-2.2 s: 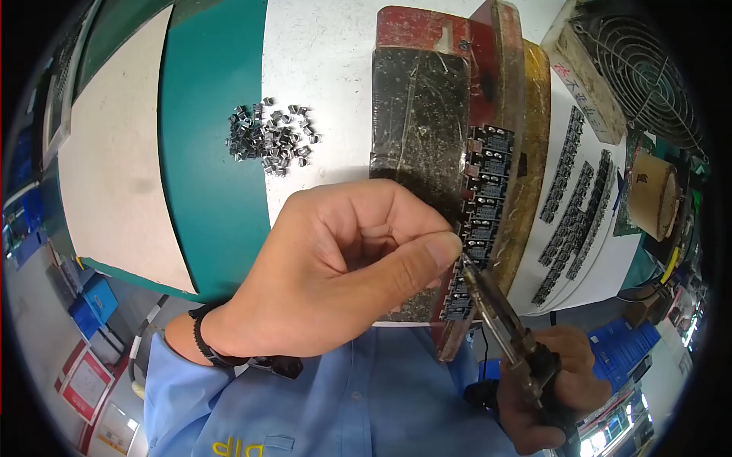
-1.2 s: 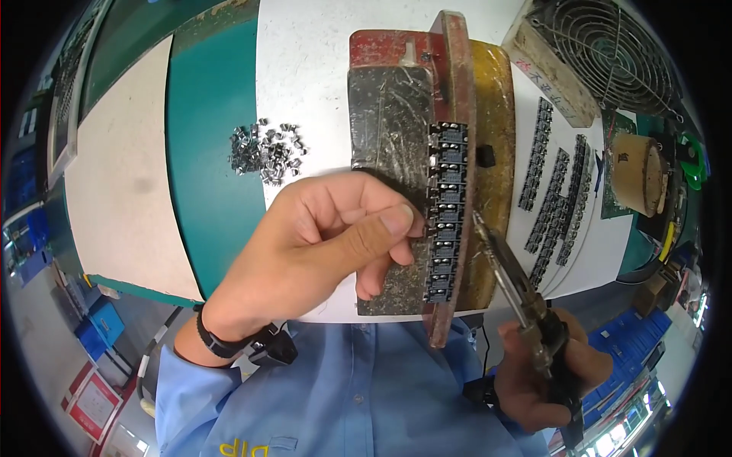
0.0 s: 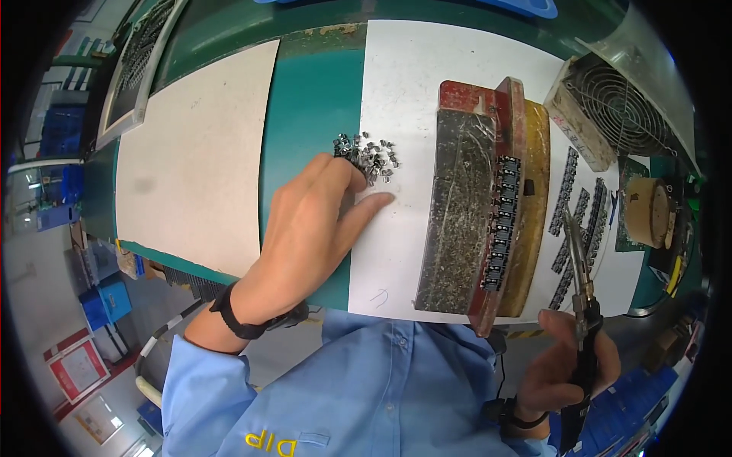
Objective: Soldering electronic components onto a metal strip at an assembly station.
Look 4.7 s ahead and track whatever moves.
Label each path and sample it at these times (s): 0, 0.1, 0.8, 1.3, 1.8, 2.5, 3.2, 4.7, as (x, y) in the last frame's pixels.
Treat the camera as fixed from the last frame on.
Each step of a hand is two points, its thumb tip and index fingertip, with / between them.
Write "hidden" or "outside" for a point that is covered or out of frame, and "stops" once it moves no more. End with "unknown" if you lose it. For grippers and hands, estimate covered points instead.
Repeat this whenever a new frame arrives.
black soldering iron with solder feed tube: (587, 316) (584, 313) (522, 292) (516, 289) (528, 293) (527, 289) (510, 285) (558, 326)
small metal connector: hidden hidden (455, 325) (459, 324) (462, 337) (463, 335) (448, 328) (486, 245)
left hand: (372, 198)/(351, 195) (372, 190)/(353, 187) (447, 319)/(445, 325) (449, 317)/(454, 314) (456, 341)/(456, 324) (450, 334)/(460, 320) (441, 328)/(450, 313) (473, 252)/(470, 252)
right hand: (573, 403)/(605, 326) (572, 399)/(601, 324) (456, 340)/(500, 335) (466, 340)/(491, 336) (469, 355)/(505, 345) (475, 350)/(507, 342) (465, 348)/(490, 337) (555, 411)/(587, 336)

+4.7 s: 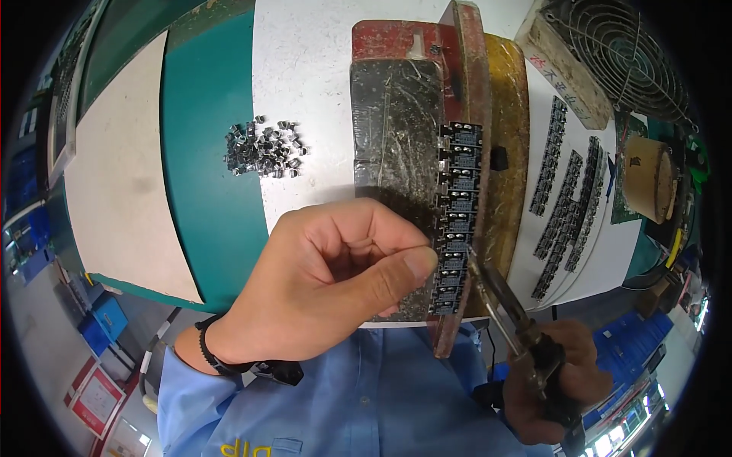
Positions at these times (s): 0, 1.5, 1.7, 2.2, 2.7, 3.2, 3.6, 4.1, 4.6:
black soldering iron with solder feed tube: (539, 350) (517, 360) (516, 359) (520, 363) (521, 360) (546, 352) (542, 348) (521, 354) (531, 357)
right hand: (524, 449)/(573, 368) outside/(551, 379) outside/(550, 382) (531, 456)/(554, 384) (530, 454)/(559, 380) (606, 374)/(575, 334) (536, 440)/(572, 364) (510, 448)/(555, 373) (522, 452)/(561, 378)

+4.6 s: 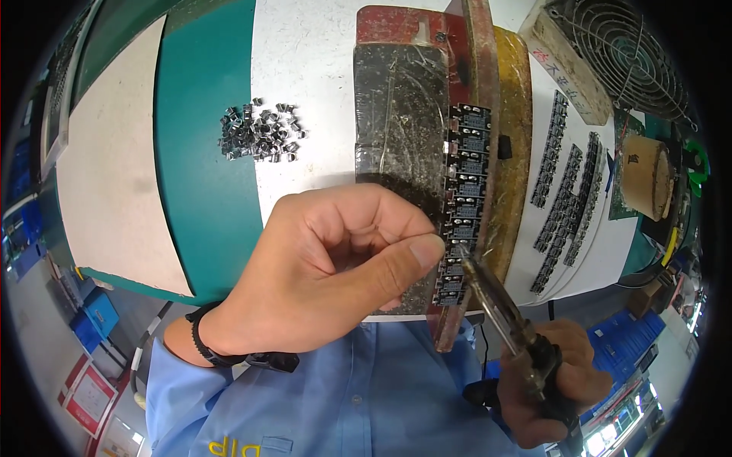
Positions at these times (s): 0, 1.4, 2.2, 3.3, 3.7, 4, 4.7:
black soldering iron with solder feed tube: (536, 351) (652, 296) (529, 348) (533, 353) (548, 355) (550, 331) (577, 318)
left hand: (428, 255)/(424, 251) (429, 240)/(432, 243) (425, 254)/(424, 256) unknown
right hand: (529, 449)/(568, 372) (645, 346)/(654, 299) (532, 446)/(574, 361) (548, 445)/(567, 368) (559, 438)/(590, 359) (569, 420)/(598, 348) (535, 404)/(582, 328)

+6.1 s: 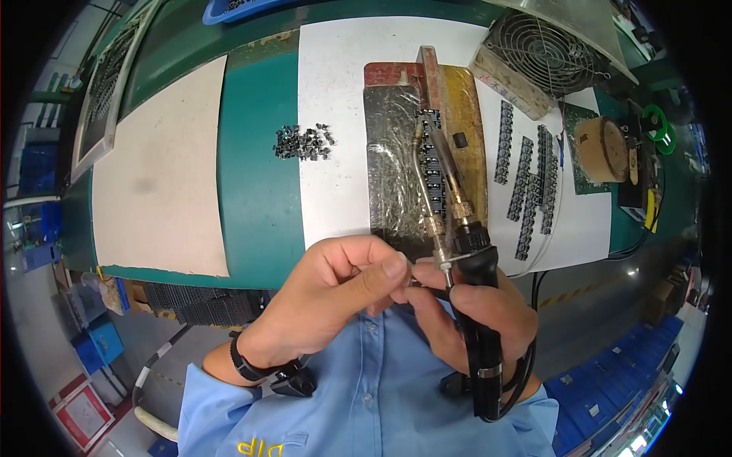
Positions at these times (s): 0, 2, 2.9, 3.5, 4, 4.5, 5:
black soldering iron with solder feed tube: (471, 238) (512, 288) (506, 280) (507, 284) (510, 288) (508, 283) (631, 229)
small metal connector: (409, 278) hidden hidden (429, 210) (424, 209) hidden hidden
right hand: (419, 300)/(448, 285) (523, 376)/(544, 293) (537, 352)/(539, 283) (537, 358)/(539, 287) (546, 347)/(539, 288) (542, 351)/(544, 288) (634, 278)/(633, 243)

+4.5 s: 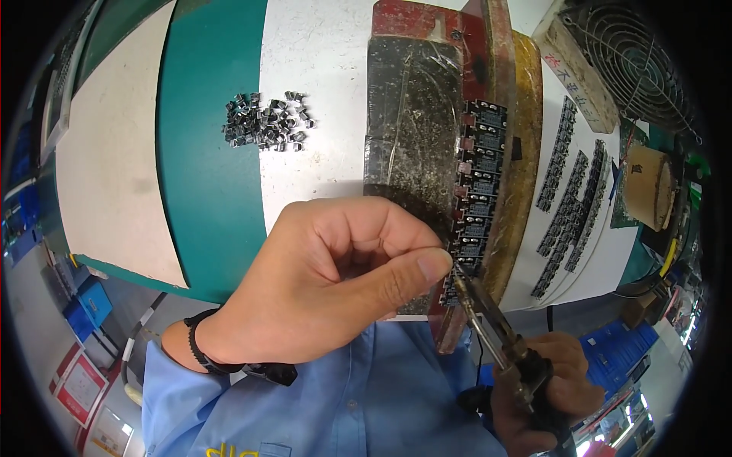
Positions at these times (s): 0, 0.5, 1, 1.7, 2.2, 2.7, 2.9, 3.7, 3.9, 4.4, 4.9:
black soldering iron with solder feed tube: (526, 366) (657, 308) (618, 337) (532, 363) (540, 367) (533, 361) (565, 371) (625, 325) (543, 366) (534, 361) (540, 367)
right hand: outside/(561, 387) (641, 365)/(653, 319) (603, 427)/(635, 346) (526, 451)/(564, 375) (553, 441)/(575, 374) (555, 443)/(563, 378) (558, 435)/(593, 372) (622, 392)/(641, 335) (557, 440)/(583, 370) (538, 443)/(567, 368) (573, 436)/(575, 373)

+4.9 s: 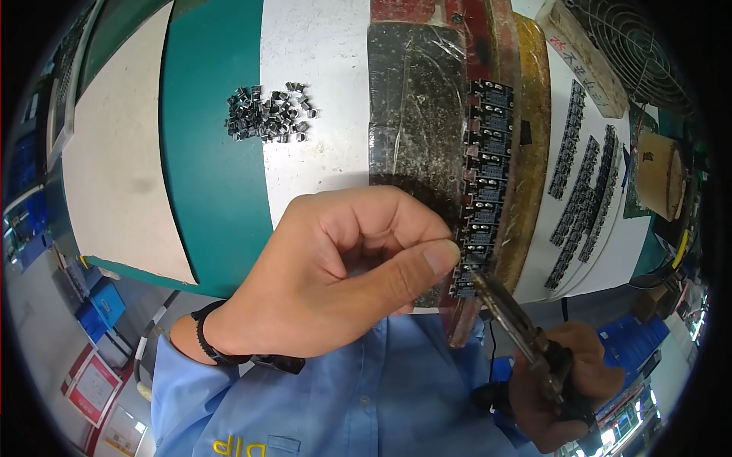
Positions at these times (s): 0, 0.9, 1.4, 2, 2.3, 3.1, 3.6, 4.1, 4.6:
black soldering iron with solder feed tube: (550, 359) (574, 345) (559, 281) (562, 287) (542, 296) (554, 284) (557, 284) (543, 282) (532, 279)
left hand: (438, 257)/(436, 257) (432, 252)/(423, 256) (424, 227)/(422, 247) (424, 244)/(429, 242) (202, 140)/(212, 142) (200, 75)/(211, 61) (253, 61)/(266, 56) (303, 148)/(307, 89) (308, 149)/(310, 123)
right hand: (583, 431)/(586, 364) (553, 429)/(593, 448) (472, 351)/(548, 326) (467, 354)/(523, 334) (476, 326)/(526, 308) (494, 325)/(525, 302) (494, 339)/(529, 316) (502, 333)/(511, 264) (503, 310)/(520, 261)

